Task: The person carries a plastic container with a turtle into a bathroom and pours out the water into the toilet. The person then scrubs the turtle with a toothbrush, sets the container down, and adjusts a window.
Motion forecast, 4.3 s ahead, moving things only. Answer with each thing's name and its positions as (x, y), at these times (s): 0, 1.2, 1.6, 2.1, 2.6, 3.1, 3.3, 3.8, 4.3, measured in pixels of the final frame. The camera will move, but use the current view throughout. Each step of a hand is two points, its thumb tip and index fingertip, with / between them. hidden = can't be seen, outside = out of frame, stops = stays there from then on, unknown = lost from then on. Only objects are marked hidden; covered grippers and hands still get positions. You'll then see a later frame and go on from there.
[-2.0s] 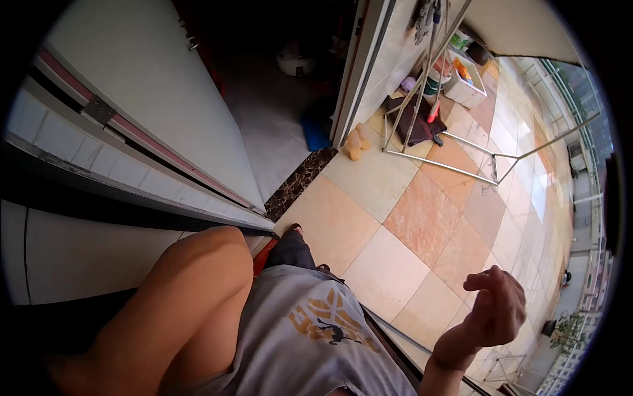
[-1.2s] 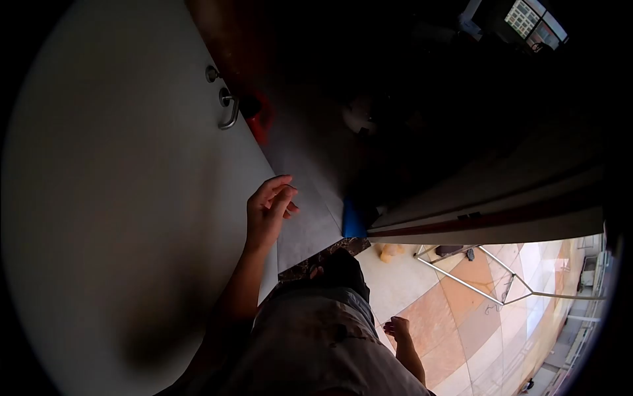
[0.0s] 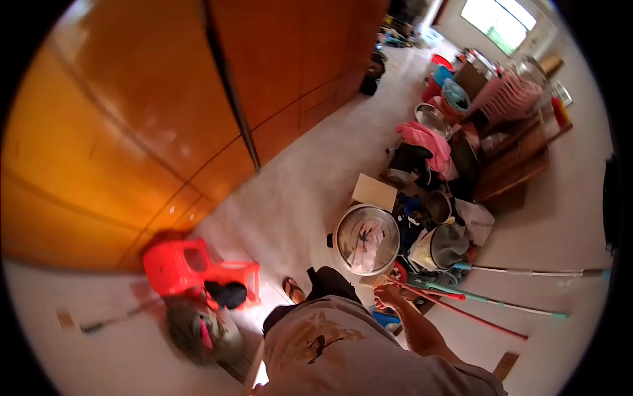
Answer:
left hand: (247, 369)/(246, 373) (319, 78)/(320, 80) (361, 61)/(361, 63) (389, 50)/(389, 52) (424, 38)/(423, 40) (406, 26)/(407, 27) (406, 24)/(406, 25) (420, 18)/(420, 19) (428, 20)/(428, 21)
right hand: (375, 292)/(373, 294) (381, 126)/(379, 128) (405, 104)/(402, 105) (439, 80)/(438, 82) (444, 63)/(443, 64) (451, 50)/(450, 50) (449, 42)/(448, 43) (445, 38)/(444, 38) (457, 36)/(456, 37)

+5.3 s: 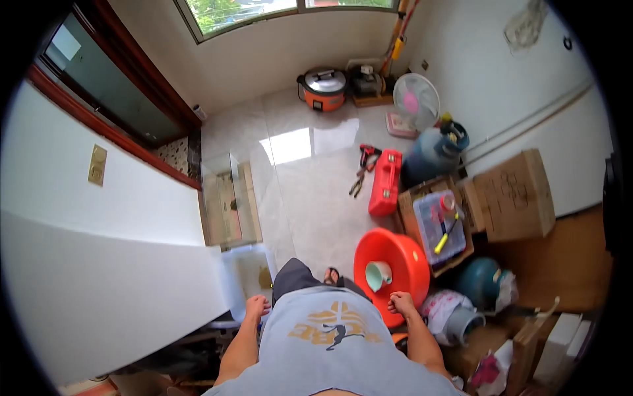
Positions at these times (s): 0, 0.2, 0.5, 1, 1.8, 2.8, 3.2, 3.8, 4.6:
left hand: (264, 297)/(266, 296) (260, 260)/(262, 261) (249, 188)/(251, 191) (279, 105)/(279, 108) (338, 42)/(337, 46) (340, 47)/(338, 51) (349, 52)/(348, 55) (338, 93)/(337, 96) (313, 126)/(312, 125)
right hand: (392, 297)/(389, 296) (392, 239)/(388, 239) (372, 188)/(369, 189) (377, 151)/(373, 152) (383, 88)/(381, 91) (379, 82)/(376, 85) (350, 93)/(348, 96) (237, 104)/(239, 103) (152, 124)/(140, 128)

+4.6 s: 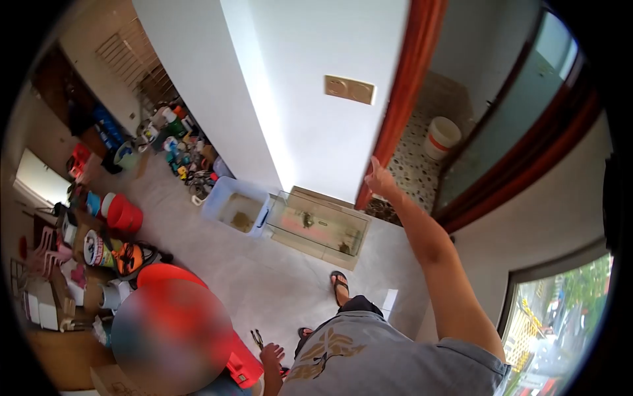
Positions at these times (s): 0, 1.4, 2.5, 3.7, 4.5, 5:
left hand: (269, 345)/(273, 346) (276, 329)/(282, 330) (397, 231)/(392, 234) (456, 74)/(452, 72) (411, 57)/(410, 60) (407, 56)/(406, 59)
right hand: (369, 178)/(375, 159) (410, 321)/(412, 324) (464, 278)/(461, 277) (457, 72)/(450, 75) (457, 70)/(455, 73) (458, 76)/(456, 79)

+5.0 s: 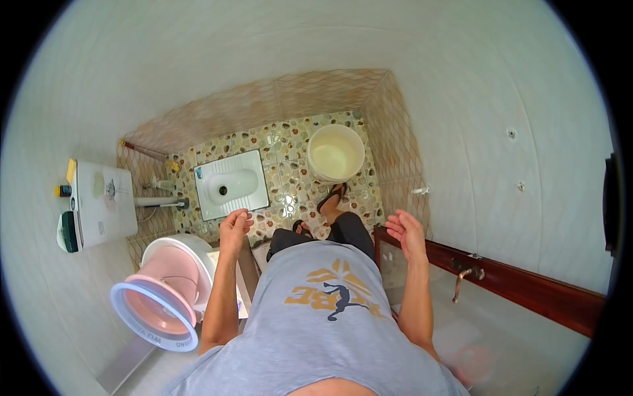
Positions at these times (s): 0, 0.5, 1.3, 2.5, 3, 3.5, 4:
left hand: (243, 214)/(247, 212) (237, 218)/(240, 215) (246, 297)/(247, 291) outside outside outside outside
right hand: (404, 215)/(397, 211) (400, 213)/(393, 210) (352, 177)/(349, 177) outside outside outside outside

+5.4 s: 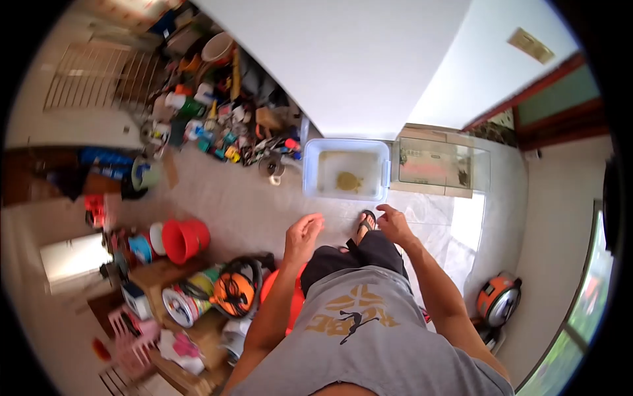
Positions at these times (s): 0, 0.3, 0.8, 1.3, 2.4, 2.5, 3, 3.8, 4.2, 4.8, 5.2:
clear plastic container with turtle: (346, 170) (346, 170) (346, 170) (352, 174) (407, 216) (436, 224) (529, 233) (580, 185) (575, 121) (546, 47) (515, 13)
left hand: (318, 220)/(320, 217) (330, 168)/(332, 167) (324, 150)/(325, 149) (344, 143)/(341, 139) (420, 160)/(402, 157) (454, 162)/(436, 157) (548, 180)/(537, 171) (579, 142)/(571, 140) (563, 84)/(554, 83) (524, 21)/(520, 25) outside/(493, 3)
right hand: (381, 218)/(378, 210) (370, 208)/(370, 203) (376, 204)/(376, 204) (351, 200)/(350, 201) (402, 262)/(397, 260) (427, 272)/(422, 269) (524, 276)/(518, 274) (587, 217)/(582, 217) (591, 146)/(587, 148) (562, 59)/(561, 63) (530, 25)/(530, 28)

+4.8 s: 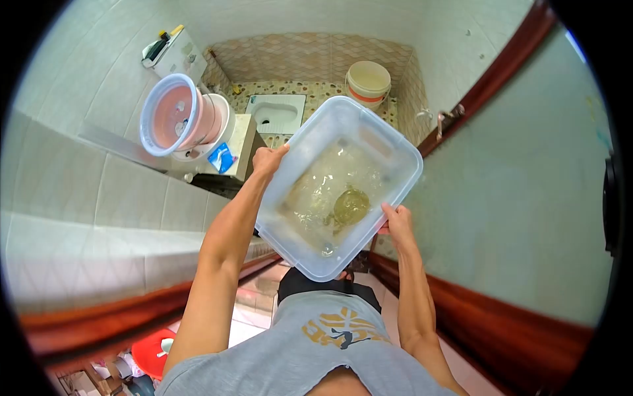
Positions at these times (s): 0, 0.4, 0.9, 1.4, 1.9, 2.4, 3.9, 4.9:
clear plastic container with turtle: (336, 188) (328, 119) (313, 109) (311, 123) (310, 127) (306, 131) stops
left hand: (288, 148)/(279, 161) (288, 99)/(283, 112) (276, 102)/(279, 113) (276, 123)/(283, 129) (284, 125)/(282, 132) (315, 123)/(315, 129) (419, 275)/(413, 273) outside
right hand: (384, 204)/(381, 211) (366, 122)/(366, 129) (341, 96)/(344, 101) (330, 110)/(334, 114) (329, 116)/(333, 120) (353, 124)/(353, 127) outside outside

